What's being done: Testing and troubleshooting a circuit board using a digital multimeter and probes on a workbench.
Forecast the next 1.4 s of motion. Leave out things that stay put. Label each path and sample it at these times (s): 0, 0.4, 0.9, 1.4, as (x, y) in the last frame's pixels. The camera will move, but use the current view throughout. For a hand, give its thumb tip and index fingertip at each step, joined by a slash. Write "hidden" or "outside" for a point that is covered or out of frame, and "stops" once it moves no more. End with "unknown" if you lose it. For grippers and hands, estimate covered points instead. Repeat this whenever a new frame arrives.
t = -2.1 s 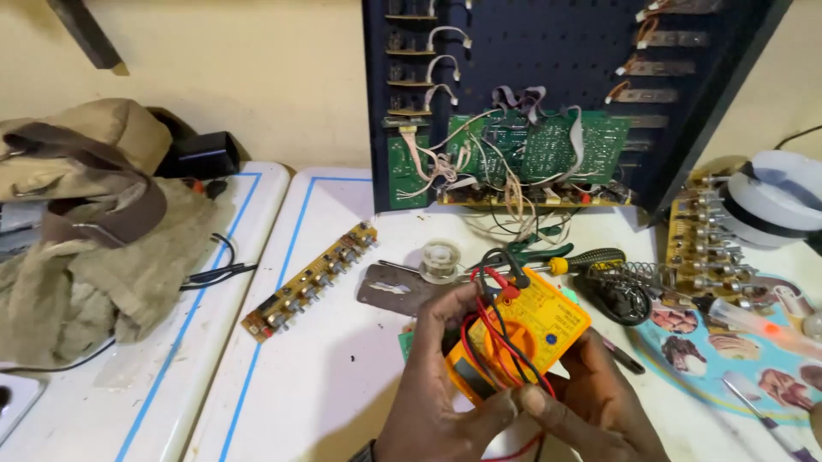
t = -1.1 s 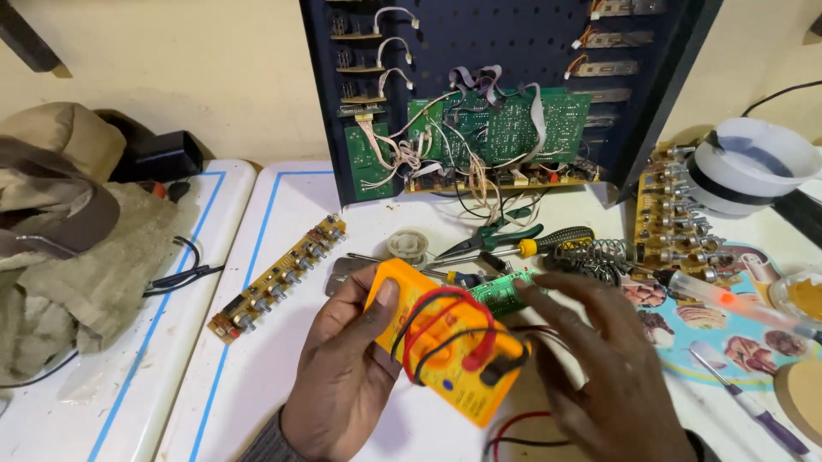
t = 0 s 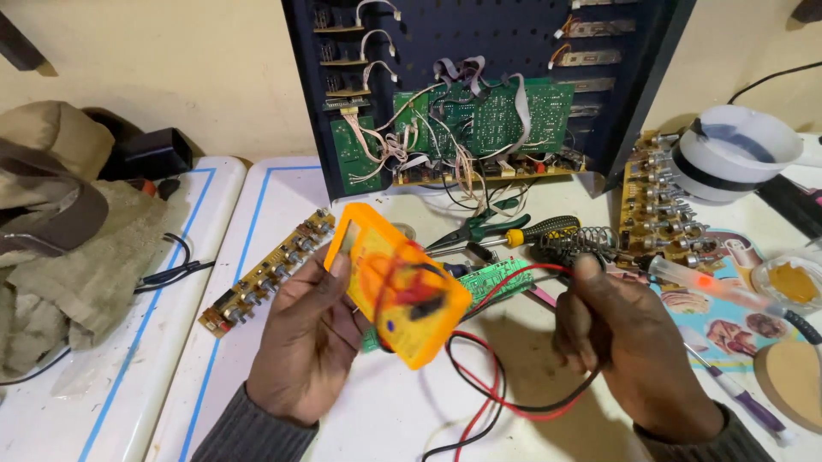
yellow digital multimeter: (397, 285) (422, 286) (390, 283) (341, 295)
left hand: (345, 262)/(363, 228) (367, 274)/(375, 255) (343, 264)/(349, 248) (303, 242)/(315, 244)
right hand: (583, 257)/(589, 361) (432, 449)/(406, 353) (625, 286)/(598, 336) (586, 278)/(582, 288)

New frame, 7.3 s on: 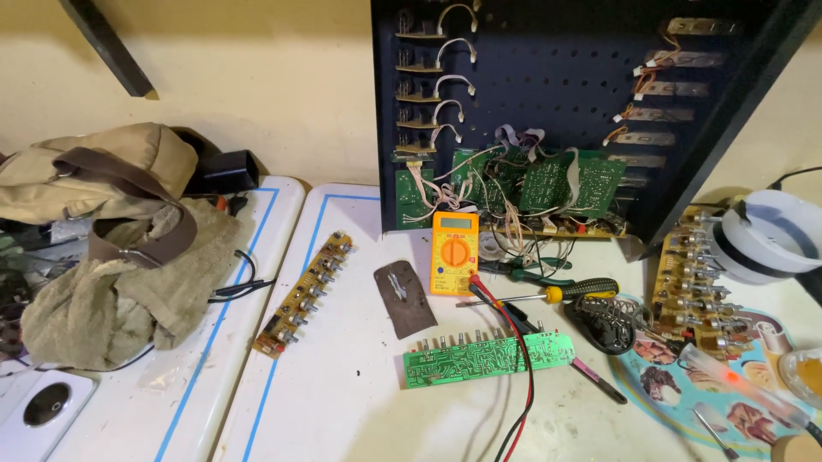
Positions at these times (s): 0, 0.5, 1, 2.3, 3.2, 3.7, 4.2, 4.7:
yellow digital multimeter: (453, 254) (453, 254) (453, 254) (453, 244) stops

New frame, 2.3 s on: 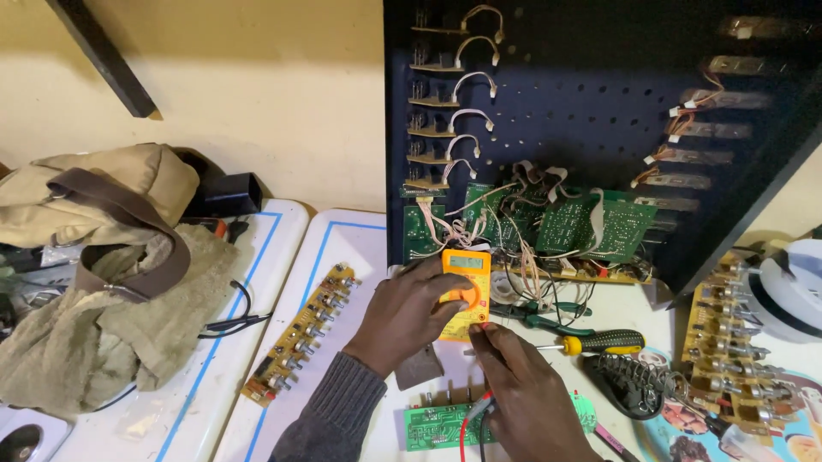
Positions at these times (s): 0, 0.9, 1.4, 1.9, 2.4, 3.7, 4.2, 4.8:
black test probe with lead: hidden hidden hidden hidden hidden (565, 437) (582, 458) outside
left hand: (459, 301)/(470, 287) (469, 284)/(456, 303) (455, 304)/(466, 289) (441, 295)/(459, 296) (462, 286)/(439, 314) outside/(571, 441) outside/(526, 420) outside/(553, 456)
right hand: (503, 407)/(474, 332) (501, 406)/(474, 334) (502, 405)/(475, 333) (499, 408)/(473, 332) (496, 408)/(473, 332) (513, 456)/(524, 385) (588, 434)/(568, 394) outside/(617, 452)

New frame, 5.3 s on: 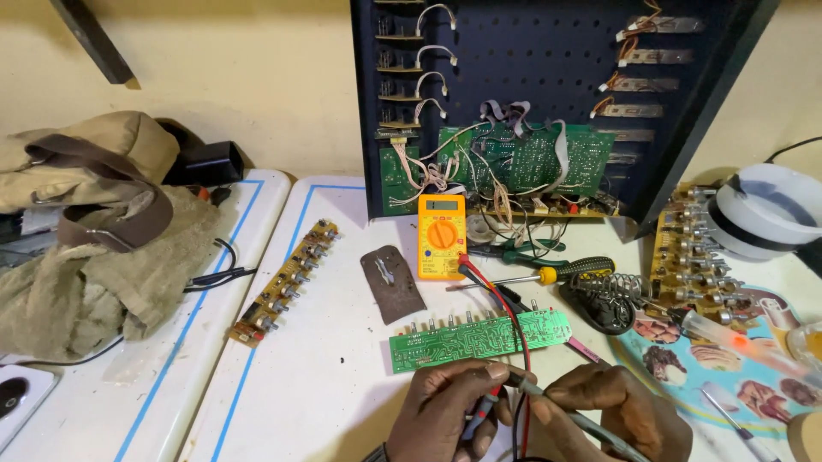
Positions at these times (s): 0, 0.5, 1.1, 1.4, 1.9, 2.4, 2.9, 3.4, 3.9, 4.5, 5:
red test probe with lead: (480, 413) (489, 418) (462, 383) (413, 354) (433, 373) (470, 385) (416, 293) (403, 274) (423, 375) (498, 424) (500, 421)
black test probe with lead: (578, 421) (647, 399) (603, 349) (651, 376) (630, 364) (642, 371) (678, 428) (731, 417) (618, 392) (549, 430) (540, 435)
long green and tan circuit board with knobs: (480, 339) (480, 339) (503, 343) (545, 346) (551, 342) (563, 348) (589, 389) (614, 389) (532, 378) (536, 371) (536, 371)
left hand: (507, 361)/(529, 384) (509, 370)/(536, 383) (482, 383)/(506, 364) (428, 364)/(438, 359) (446, 365)/(460, 321) (484, 381)/(487, 329) (457, 300)/(452, 281) (411, 279)/(422, 248) (436, 344)/(464, 323) (514, 402)/(520, 417) (513, 398)/(514, 421)
right hand: (537, 398)/(551, 396) (573, 381)/(584, 370) (558, 370)/(555, 318) (590, 387)/(608, 335) (617, 392)/(603, 352) (626, 395)/(608, 345) (618, 438)/(625, 393) (652, 453)/(688, 405) (573, 400)/(569, 359) outside/(544, 414) (536, 452)/(536, 437)

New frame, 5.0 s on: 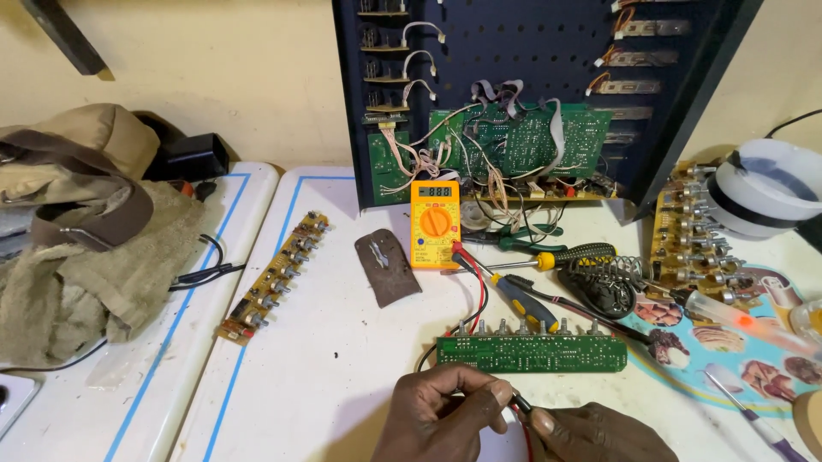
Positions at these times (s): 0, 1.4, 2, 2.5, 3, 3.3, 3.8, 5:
red test probe with lead: (495, 406) (392, 328) (396, 337) (401, 340) (396, 341) (393, 342) (389, 374) (414, 373)
black test probe with lead: (537, 418) (566, 353) (558, 350) (553, 374) (557, 367) (548, 341) (581, 372) (606, 353)
long green and tan circuit board with knobs: (530, 353) (522, 355) (522, 340) (529, 339) (527, 343) (526, 348) (563, 353) (550, 304)
left hand: (507, 382)/(510, 405) (430, 321)/(444, 312) (440, 324)/(451, 315) (443, 331)/(455, 317) (439, 332)/(447, 315) (439, 327)/(450, 317) (466, 350)/(477, 346) (461, 354)/(468, 330)
right hand: (532, 436)/(532, 420) (530, 369)/(526, 319) (524, 354)/(521, 314) (506, 357)/(504, 346) (516, 349)/(493, 331) (511, 365)/(514, 307) (545, 389)/(545, 396) (574, 334)/(550, 296)

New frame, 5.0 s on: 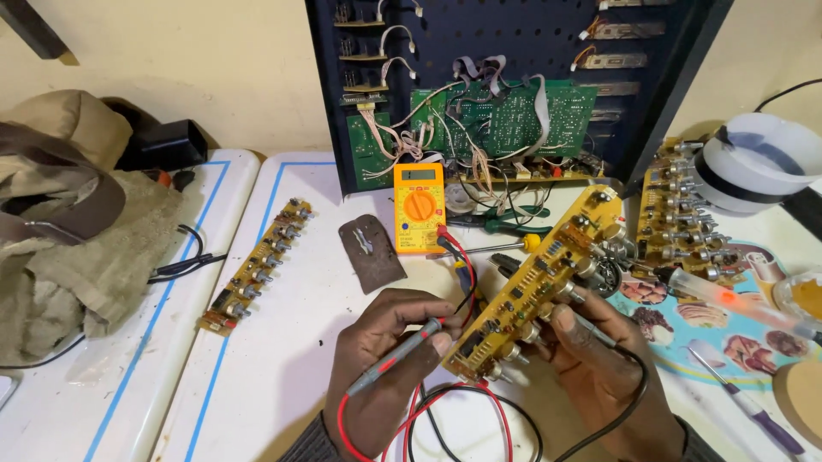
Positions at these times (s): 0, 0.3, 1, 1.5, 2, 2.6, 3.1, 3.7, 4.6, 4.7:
red test probe with lead: (397, 354) (405, 354) (419, 357) (424, 357) (427, 361) (422, 359) (423, 358) (426, 355) (423, 371) (423, 369)
black test probe with lead: (591, 329) (578, 332) (569, 333) (565, 345) (560, 345) (557, 344) (553, 350) (551, 370) (555, 361) (549, 357)
long green and tan circuit board with knobs: (536, 282) (529, 287) (515, 305) (514, 315) (508, 323) (504, 327) (497, 333) (496, 361) (493, 370) (493, 370)
left hand: (444, 333)/(452, 310) (456, 343)/(454, 314) (464, 342)/(466, 320) (469, 345)/(475, 318) (470, 348)/(477, 321) (467, 345)/(478, 319) (467, 340)/(479, 312) (476, 338)/(485, 310) (479, 352)/(485, 335) (475, 351)/(484, 333)
right hand: (559, 311)/(535, 274) (547, 318)/(529, 291) (537, 327)/(516, 305) (529, 341)/(528, 323) (529, 343)/(510, 313) (527, 342)/(521, 324) (515, 346)/(510, 335) (494, 362)/(513, 369) (504, 346)/(510, 355) (499, 357)/(503, 354)

